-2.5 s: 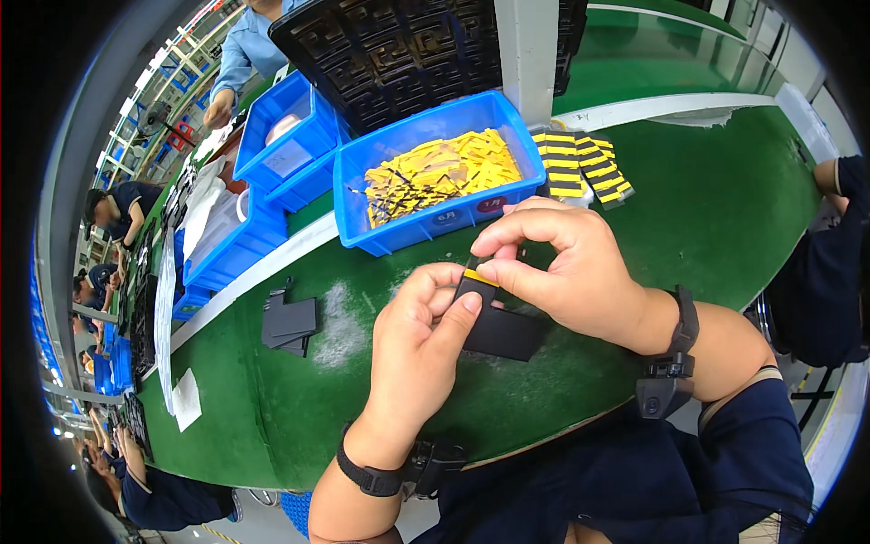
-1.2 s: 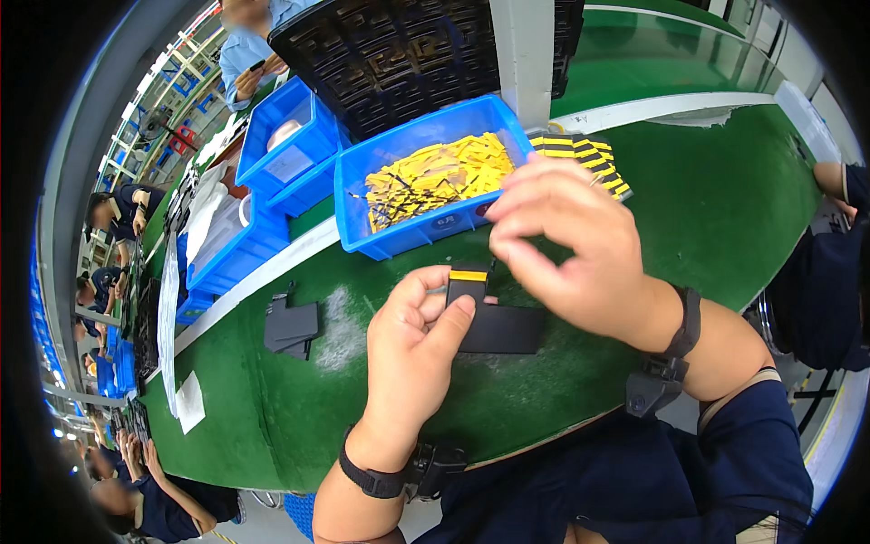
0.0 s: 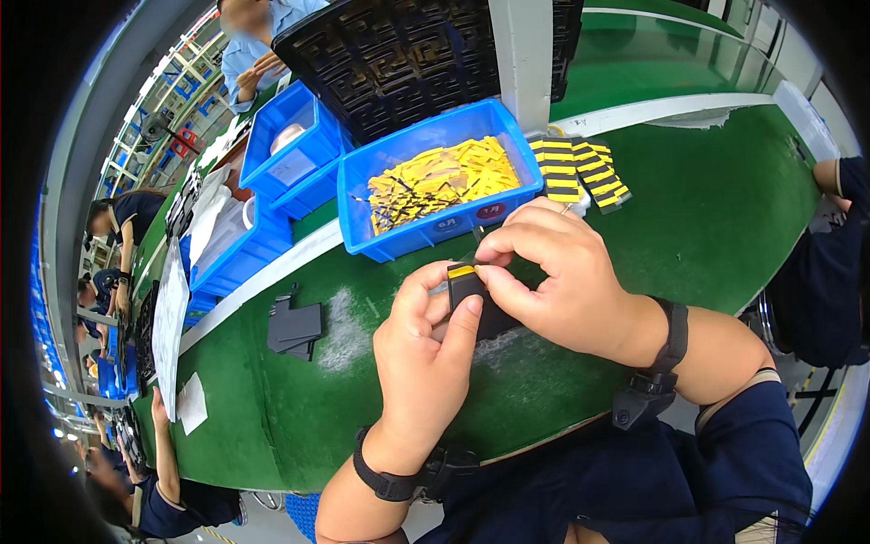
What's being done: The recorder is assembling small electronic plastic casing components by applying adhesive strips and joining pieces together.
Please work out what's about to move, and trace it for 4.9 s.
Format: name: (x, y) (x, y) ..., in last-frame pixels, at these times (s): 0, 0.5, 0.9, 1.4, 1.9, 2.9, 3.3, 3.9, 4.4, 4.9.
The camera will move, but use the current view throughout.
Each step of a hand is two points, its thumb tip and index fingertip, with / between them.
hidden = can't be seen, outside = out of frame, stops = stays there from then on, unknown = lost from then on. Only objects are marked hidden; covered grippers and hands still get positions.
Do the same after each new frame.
black L-shaped battery casing: (485, 313) (481, 312) (469, 303) (463, 321) (458, 326) (446, 303) (431, 298) (422, 304) (423, 293) (444, 283)
left hand: (475, 301)/(452, 266) (472, 301)/(448, 269) (444, 284)/(434, 259) (421, 287)/(403, 261) (420, 292)/(416, 273) (415, 301)/(380, 254) (262, 372)/(246, 335) (262, 307)/(251, 303) (114, 452)/(103, 409) (275, 379)/(226, 303)
right hand: (497, 268)/(497, 257) (491, 280)/(495, 272) (494, 182)/(500, 167) (483, 311)/(476, 294) (485, 318)/(479, 303) (477, 300)/(476, 284) (460, 296)/(462, 285) (455, 299)/(456, 291) (458, 291)/(459, 279) (475, 281)/(471, 266)

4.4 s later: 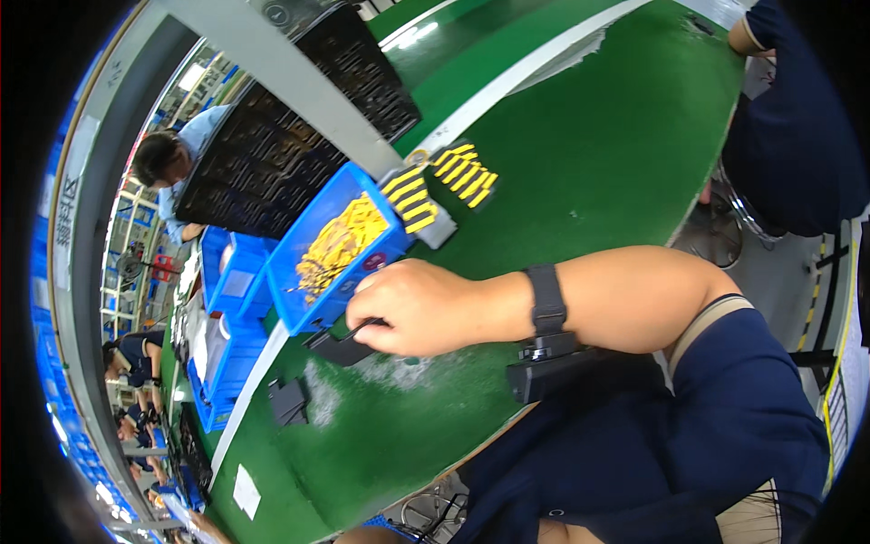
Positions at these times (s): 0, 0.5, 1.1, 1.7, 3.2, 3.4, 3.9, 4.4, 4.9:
black L-shaped battery casing: (340, 350) (354, 334) (398, 354) (411, 374) (424, 370) (412, 362) (421, 368) (425, 367) (389, 352)
left hand: (172, 512)/(162, 492) (245, 437)/(207, 402) (371, 356)/(361, 330) (379, 368)/(375, 341) (399, 353)/(395, 336) (386, 355)/(377, 344) (391, 360)/(377, 348) (396, 359)/(381, 348) (355, 356)/(346, 340)
right hand: (365, 338)/(365, 327) (364, 329)/(360, 318) (361, 321)/(364, 311) (369, 341)/(369, 333) (392, 346)/(385, 332) (375, 334)/(374, 329) (375, 346)/(374, 339) (394, 337)/(382, 333) (367, 343)/(362, 336)

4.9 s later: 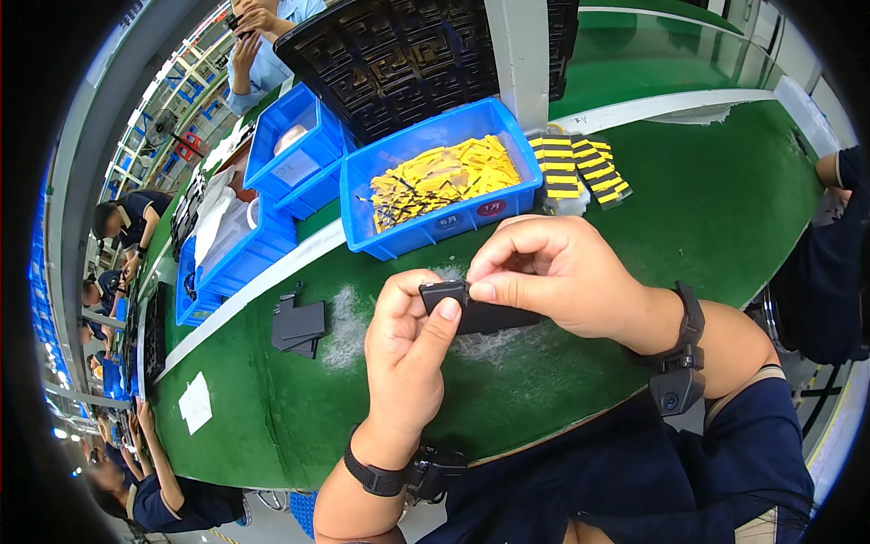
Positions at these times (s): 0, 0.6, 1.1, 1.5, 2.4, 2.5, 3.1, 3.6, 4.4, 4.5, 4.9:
black L-shaped battery casing: (478, 313) (476, 321) (484, 341) (491, 370) (482, 356) stops
black L-shaped battery casing: (299, 321) (299, 321) (299, 321) (299, 321) (299, 321) (294, 316) (321, 321) (323, 324) (478, 336) (486, 348) (482, 366)
left hand: (451, 303)/(443, 281) (451, 305)/(447, 289) (459, 313)/(457, 300) (466, 330)/(469, 317) (328, 301)/(281, 283) (326, 314)/(271, 304) (295, 304)/(261, 294) (325, 303)/(300, 283) (461, 311)/(458, 288) (463, 314)/(463, 291) (461, 321)/(472, 299)
right hand: (478, 294)/(472, 284) (481, 304)/(482, 290) (485, 313)/(485, 304) (485, 339)/(489, 321) (490, 276)/(477, 267) (488, 281)/(475, 273) (487, 284)/(476, 279) (486, 288)/(476, 283) (482, 272)/(482, 271) (482, 279)/(482, 277) (492, 299)/(460, 286)

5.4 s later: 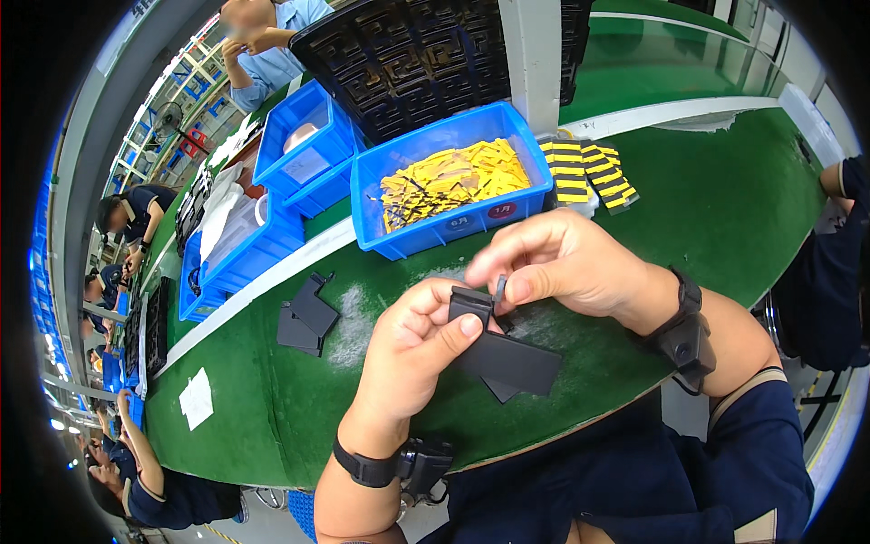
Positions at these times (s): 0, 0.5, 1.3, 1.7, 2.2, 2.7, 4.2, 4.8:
black L-shaped battery casing: (503, 356) (508, 350) (505, 344) (507, 351) (507, 348) (496, 311) (493, 356) (508, 388)
left hand: (478, 320)/(482, 298) (497, 323)/(475, 303) (482, 318)/(466, 293) (491, 329)/(474, 298) (487, 324)/(469, 294) (460, 301)/(454, 274) (476, 312)/(478, 299) (340, 327)/(294, 279)
right hand: (501, 287)/(478, 280) (504, 294)/(494, 288) (499, 283)/(492, 286) (499, 313)/(496, 299) (508, 306)/(500, 296) (489, 287)/(481, 278) (495, 321)/(501, 298) (496, 284)/(501, 278)

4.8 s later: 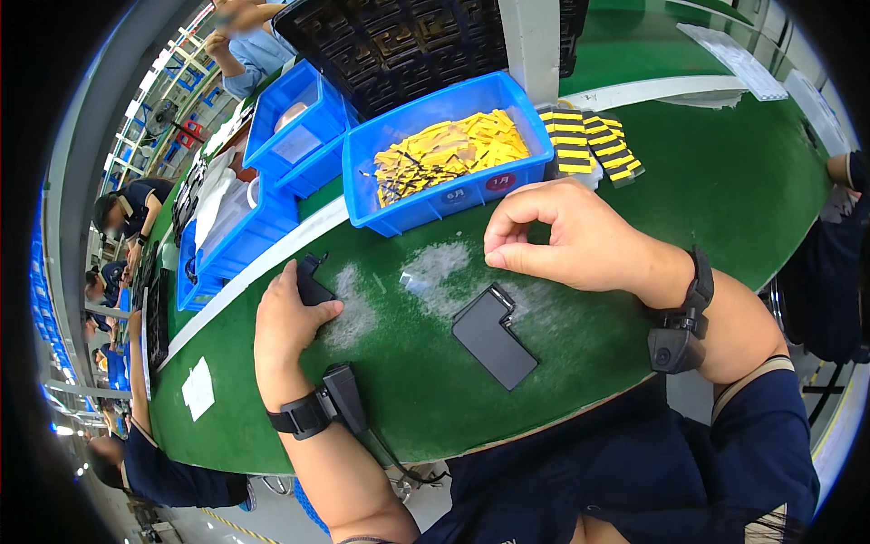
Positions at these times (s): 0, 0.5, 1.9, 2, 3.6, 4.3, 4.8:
black L-shaped battery casing: (313, 286) (371, 271) (506, 329) stops
left hand: (337, 309)/(289, 262) (344, 260)/(340, 250) (471, 296)/(480, 284) (474, 296)/(479, 284) (494, 296)/(494, 290) (494, 296)/(492, 292) (487, 293)/(487, 286)
right hand: (495, 260)/(500, 253) (484, 255)/(482, 245) (505, 268)/(484, 257) (503, 264)/(483, 253) (504, 267)/(495, 254) (488, 272)/(484, 266) (493, 261)/(482, 264)

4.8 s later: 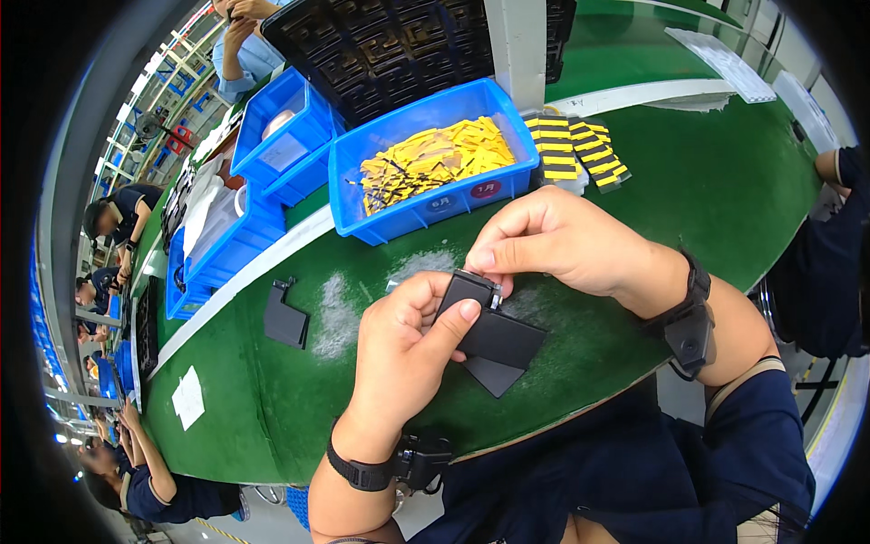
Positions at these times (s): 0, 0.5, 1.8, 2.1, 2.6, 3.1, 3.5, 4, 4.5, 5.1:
black L-shaped battery casing: (493, 332) (493, 328) (480, 311) (482, 324) (487, 344) (476, 354) stops
black L-shaped battery casing: (284, 318) (284, 318) (284, 318) (284, 318) (284, 318) (284, 318) (284, 308) (399, 309) (473, 320) (485, 356)
left hand: (473, 301)/(473, 294) (478, 304)/(472, 295) (441, 280)/(447, 272) (448, 284)/(451, 277) (459, 295)/(467, 290) (405, 298)/(392, 269) (306, 334)/(258, 295) (373, 290)/(360, 273) (451, 297)/(449, 282) (460, 312)/(466, 293)
right hand: (478, 270)/(468, 272) (481, 282)/(478, 274) (473, 290)/(467, 274) (474, 286)/(468, 273) (475, 300)/(475, 283) (488, 253)/(477, 246) (492, 260)/(483, 255) (470, 265)/(465, 249) (475, 262)/(487, 252) (497, 294)/(470, 271)

